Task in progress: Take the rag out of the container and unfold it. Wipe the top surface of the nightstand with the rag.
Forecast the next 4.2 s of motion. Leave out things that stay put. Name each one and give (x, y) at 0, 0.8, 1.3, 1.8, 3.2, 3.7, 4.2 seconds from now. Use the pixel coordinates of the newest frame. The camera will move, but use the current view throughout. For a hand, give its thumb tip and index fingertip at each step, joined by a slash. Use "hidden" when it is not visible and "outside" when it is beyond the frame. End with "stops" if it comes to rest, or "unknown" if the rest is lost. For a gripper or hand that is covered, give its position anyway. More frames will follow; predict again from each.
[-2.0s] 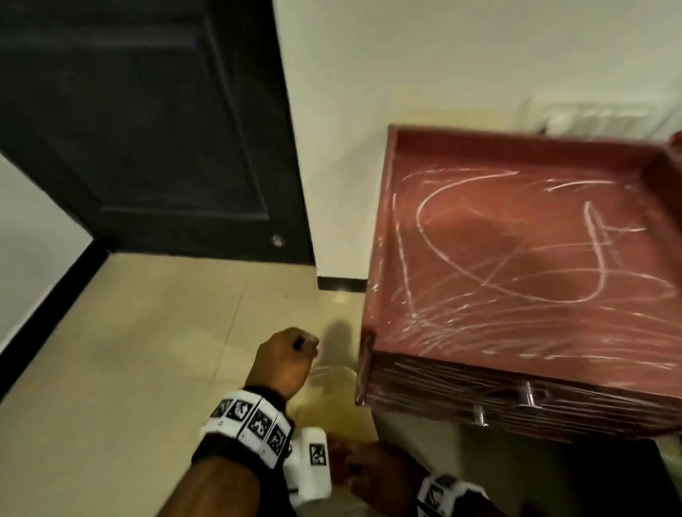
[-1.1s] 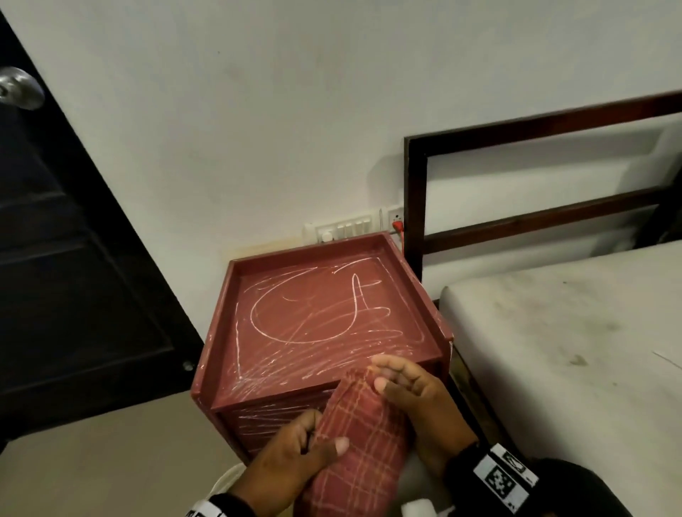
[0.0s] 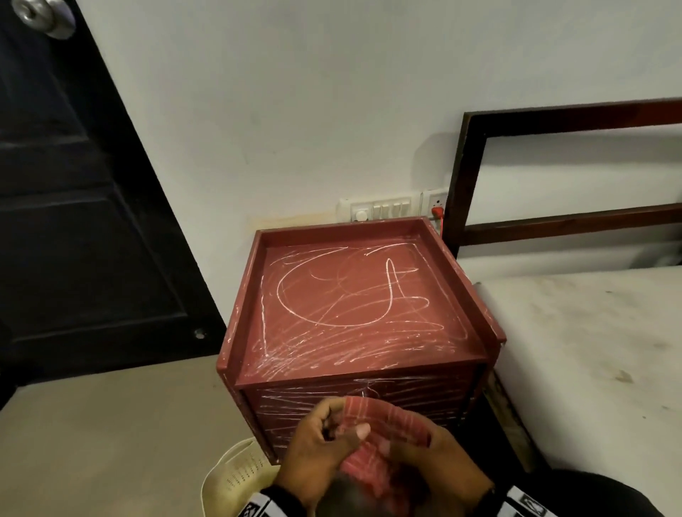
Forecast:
red checked rag: (379, 442) (307, 361) (416, 344) (277, 371) (206, 363) (227, 295) (211, 373)
left hand: (369, 432)/(359, 411) (242, 373)/(228, 380) (264, 387)/(230, 375) (239, 410)/(230, 379) (215, 427)/(224, 379) (220, 421)/(229, 377) (210, 401)/(231, 387)
right hand: (381, 453)/(370, 418) (310, 387)/(302, 368) (414, 365)/(413, 328) (279, 380)/(272, 368) (212, 373)/(195, 353) (242, 298)/(228, 294) (221, 386)/(201, 365)

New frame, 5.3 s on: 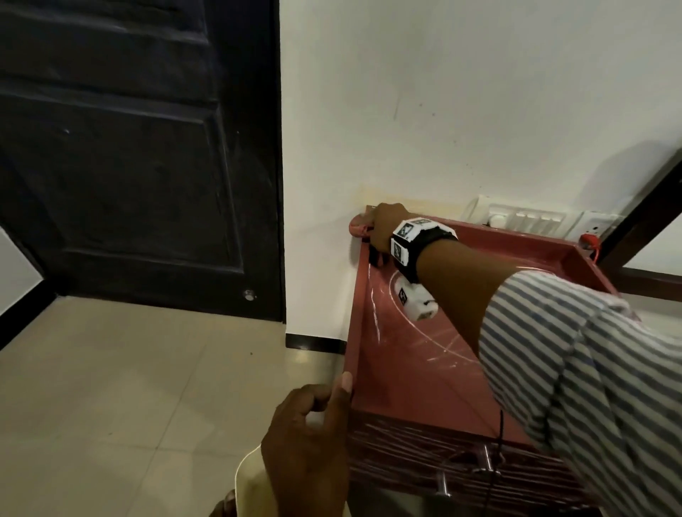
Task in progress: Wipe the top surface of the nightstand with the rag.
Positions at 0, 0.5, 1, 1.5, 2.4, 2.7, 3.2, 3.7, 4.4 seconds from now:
red checked rag: (359, 226) (388, 398) (612, 427) (427, 416) outside (657, 337) outside (662, 436) (500, 374)
left hand: (349, 381)/(348, 396) (334, 394)/(358, 398) (421, 306)/(384, 269) (415, 315)/(384, 285) (439, 334)/(398, 304) (430, 328)/(391, 301) (423, 314)/(380, 293) (409, 315)/(369, 292) (422, 300)/(379, 290)
right hand: (380, 232)/(366, 232) (419, 424)/(375, 384) (624, 462)/(594, 403) (445, 437)/(412, 416) outside outside/(651, 334) outside/(673, 418) (681, 483)/(653, 412) (502, 384)/(471, 363)

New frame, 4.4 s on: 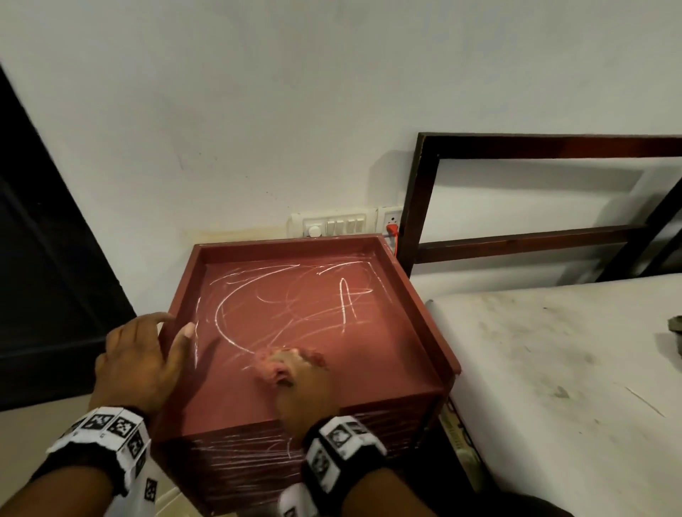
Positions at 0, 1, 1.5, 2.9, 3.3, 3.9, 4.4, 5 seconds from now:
red checked rag: (282, 364) (233, 385) (232, 370) (442, 333) (397, 277) (381, 248) (443, 359) (356, 338)
left hand: (191, 324)/(175, 324) (149, 327)/(151, 332) (150, 330)/(151, 337) (163, 332)/(161, 338) (170, 328)/(167, 333) (171, 347)/(163, 343) (172, 339)/(166, 342) (168, 332)/(163, 333)
right hand: (278, 372)/(263, 362) (244, 400)/(219, 386) (236, 390)/(219, 353) (452, 345)/(426, 322) (406, 277)/(392, 273) (387, 247)/(377, 248) (449, 360)/(426, 351) (347, 343)/(336, 330)

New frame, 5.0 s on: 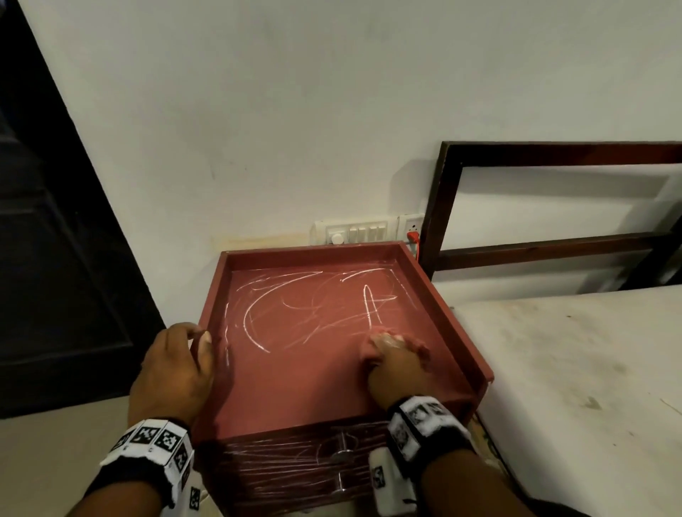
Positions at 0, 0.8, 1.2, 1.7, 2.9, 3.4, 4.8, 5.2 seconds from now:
red checked rag: (386, 344) (414, 340) (378, 267) (390, 286) (245, 404) (373, 334) (245, 384) (213, 351)
left hand: (205, 336)/(200, 336) (203, 341)/(199, 342) (201, 336)/(200, 340) (206, 337)/(201, 340) (190, 327)/(190, 341) (193, 326)/(190, 338) (166, 406)/(180, 417) (157, 403)/(182, 408)
right hand: (378, 349)/(365, 336) (419, 347)/(416, 331) (380, 270)/(379, 274) (388, 286)/(382, 284) (246, 406)/(238, 384) (373, 343)/(359, 327) (244, 399)/(239, 353) (209, 370)/(210, 329)

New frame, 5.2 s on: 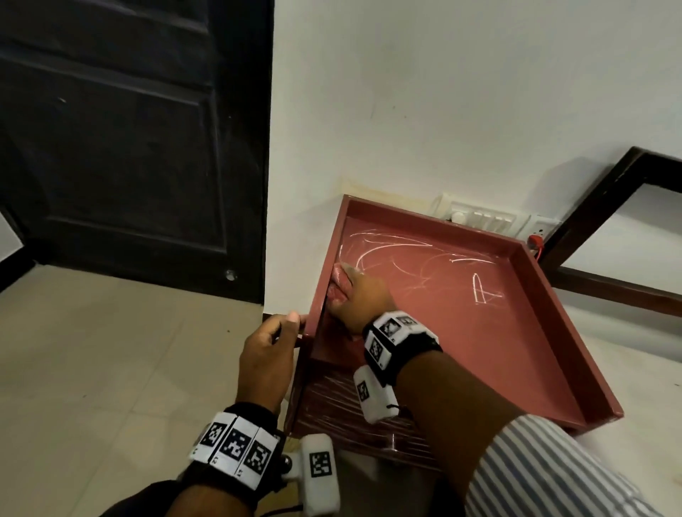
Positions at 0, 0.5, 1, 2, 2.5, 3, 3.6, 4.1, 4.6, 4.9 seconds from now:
red checked rag: (339, 284) (307, 308) (330, 247) (339, 192) (357, 258) (362, 258) (351, 219) (338, 305) (350, 222) (349, 236)
left hand: (293, 312)/(310, 324) (281, 312)/(308, 323) (299, 316)/(309, 333) (316, 312)/(309, 313) (321, 304)/(313, 318) (313, 314)/(310, 318) (319, 311)/(313, 313) (314, 309)/(312, 314) (315, 310)/(314, 312) (313, 301)/(313, 316)
right hand: (334, 300)/(339, 263) (316, 317)/(304, 290) (339, 257)/(326, 234) (339, 190)/(341, 187) (368, 263)/(355, 258) (359, 268)/(359, 245) (355, 229)/(355, 225) (350, 313)/(333, 315) (355, 232)/(353, 228) (351, 246)/(351, 241)

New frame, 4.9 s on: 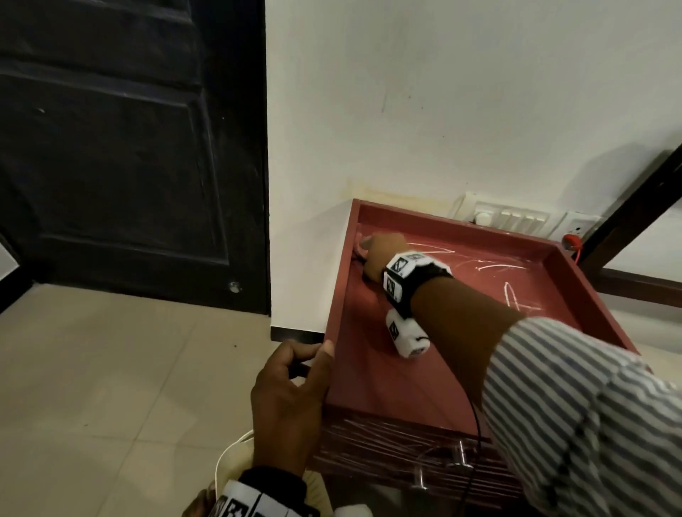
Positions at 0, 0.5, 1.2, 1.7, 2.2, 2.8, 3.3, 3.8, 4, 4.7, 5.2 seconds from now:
red checked rag: (362, 247) (359, 421) (454, 381) (397, 269) (364, 243) (368, 436) (579, 387) (499, 358) (384, 339) (421, 378) (384, 360)
left hand: (326, 337)/(326, 353) (326, 329)/(322, 328) (324, 314)/(318, 317) (323, 307)/(321, 315) (319, 301)/(325, 315) (322, 308)/(321, 321) (325, 312)/(319, 321) (321, 312)/(320, 319) stops
right hand: (364, 260)/(364, 253) (370, 454)/(353, 435) (441, 434)/(454, 360) (407, 264)/(400, 274) (366, 242)/(366, 244) (377, 441)/(365, 435) (549, 404)/(542, 369) (487, 366)/(486, 337) (362, 365)/(367, 320) (406, 399)/(401, 354) (355, 387)/(349, 346)

